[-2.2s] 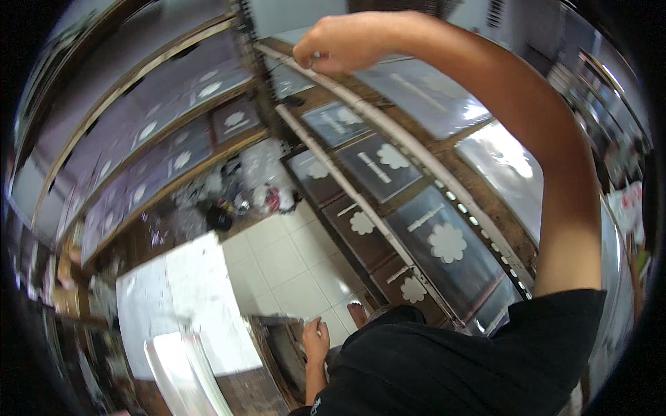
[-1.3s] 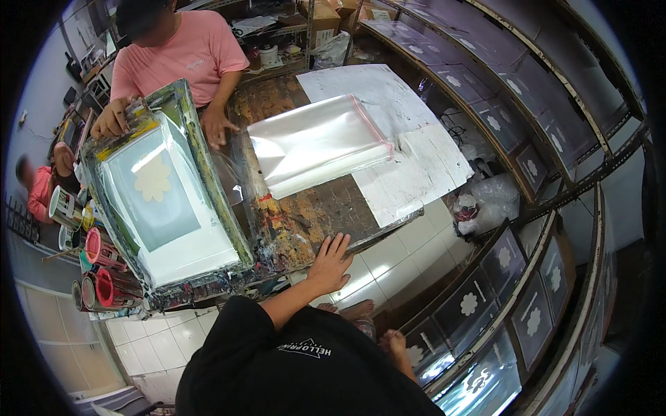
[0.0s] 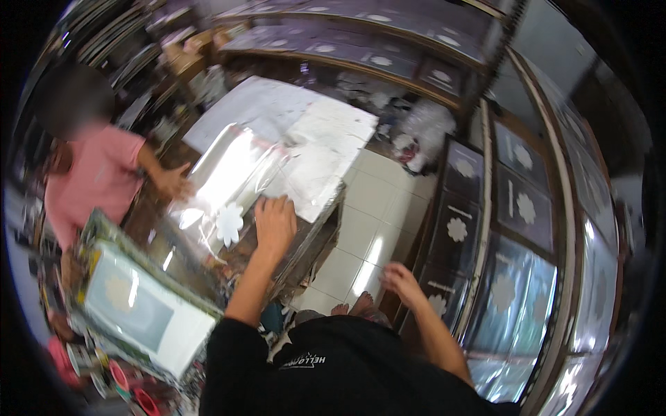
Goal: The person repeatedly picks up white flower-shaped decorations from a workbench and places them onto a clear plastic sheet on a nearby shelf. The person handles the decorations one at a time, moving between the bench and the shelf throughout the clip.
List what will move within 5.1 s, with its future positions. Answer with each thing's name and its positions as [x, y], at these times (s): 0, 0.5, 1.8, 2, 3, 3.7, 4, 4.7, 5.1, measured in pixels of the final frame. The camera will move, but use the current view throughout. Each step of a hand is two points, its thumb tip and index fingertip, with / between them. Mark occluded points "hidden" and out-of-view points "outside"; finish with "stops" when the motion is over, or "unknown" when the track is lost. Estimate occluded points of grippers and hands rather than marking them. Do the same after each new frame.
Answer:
clear plastic sheet with white flower print: [237, 210] [310, 246] [577, 285] [575, 288] [579, 292] hidden hidden hidden hidden
clear plastic sheet with white flower print: hidden hidden hidden hidden hidden hidden [157, 256] [157, 256] [204, 232]
left hand: [288, 214]/[288, 206] [369, 256]/[378, 240] [356, 300]/[356, 291] [336, 311]/[333, 305] [334, 306]/[331, 303] [362, 284]/[361, 274] [310, 270]/[299, 250] [304, 271]/[285, 248] [256, 223]/[243, 199]
right hand: [388, 273]/[385, 267] [364, 222]/[361, 220] [620, 293]/[621, 286] [616, 298]/[617, 292] [629, 281]/[629, 278] [405, 199]/[395, 190] [346, 204]/[342, 196] [397, 303]/[397, 305] [395, 301]/[394, 300]

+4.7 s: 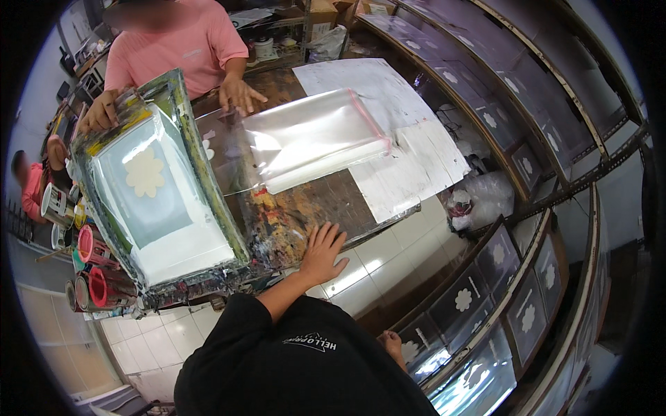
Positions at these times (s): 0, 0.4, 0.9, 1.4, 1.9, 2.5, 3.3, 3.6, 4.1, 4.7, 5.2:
clear plastic sheet with white flower print: [222, 151] [289, 168] [372, 217] [379, 311] hidden outside outside outside outside outside outside
left hand: [346, 259]/[344, 230] [333, 191]/[339, 162] [377, 249]/[390, 234] [387, 314]/[404, 305] outside/[393, 405] [317, 355]/[325, 349] [304, 343]/[309, 338] [301, 342]/[306, 336] stops
right hand: [384, 331]/[382, 332] [382, 328]/[382, 326] [430, 264]/[420, 250] [410, 263]/[414, 252] outside/[541, 409] unknown

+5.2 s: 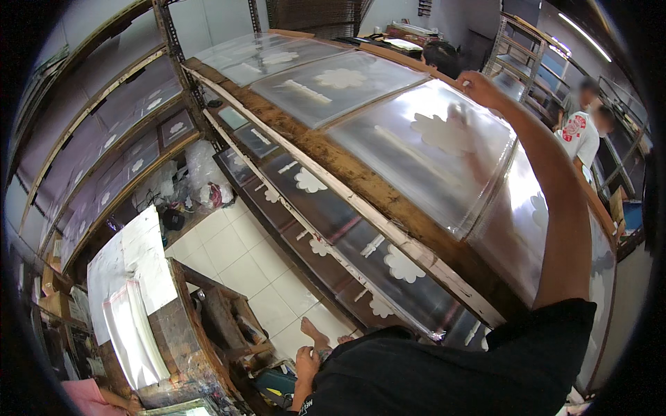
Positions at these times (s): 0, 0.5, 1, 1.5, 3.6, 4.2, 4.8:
clear plastic sheet with white flower print: hidden hidden hidden [149, 403] [363, 259] [502, 263] [528, 225]
left hand: [316, 352]/[312, 348] [313, 350]/[309, 345] [297, 348]/[291, 343] [211, 338]/[202, 334] outside/[302, 400] [351, 362]/[349, 352] [351, 361]/[348, 354]
right hand: [462, 89]/[457, 86] [354, 118]/[344, 115] [370, 106]/[371, 105] [284, 89]/[275, 89] [436, 189]/[406, 169] [546, 203]/[540, 200] [555, 159]/[551, 160]

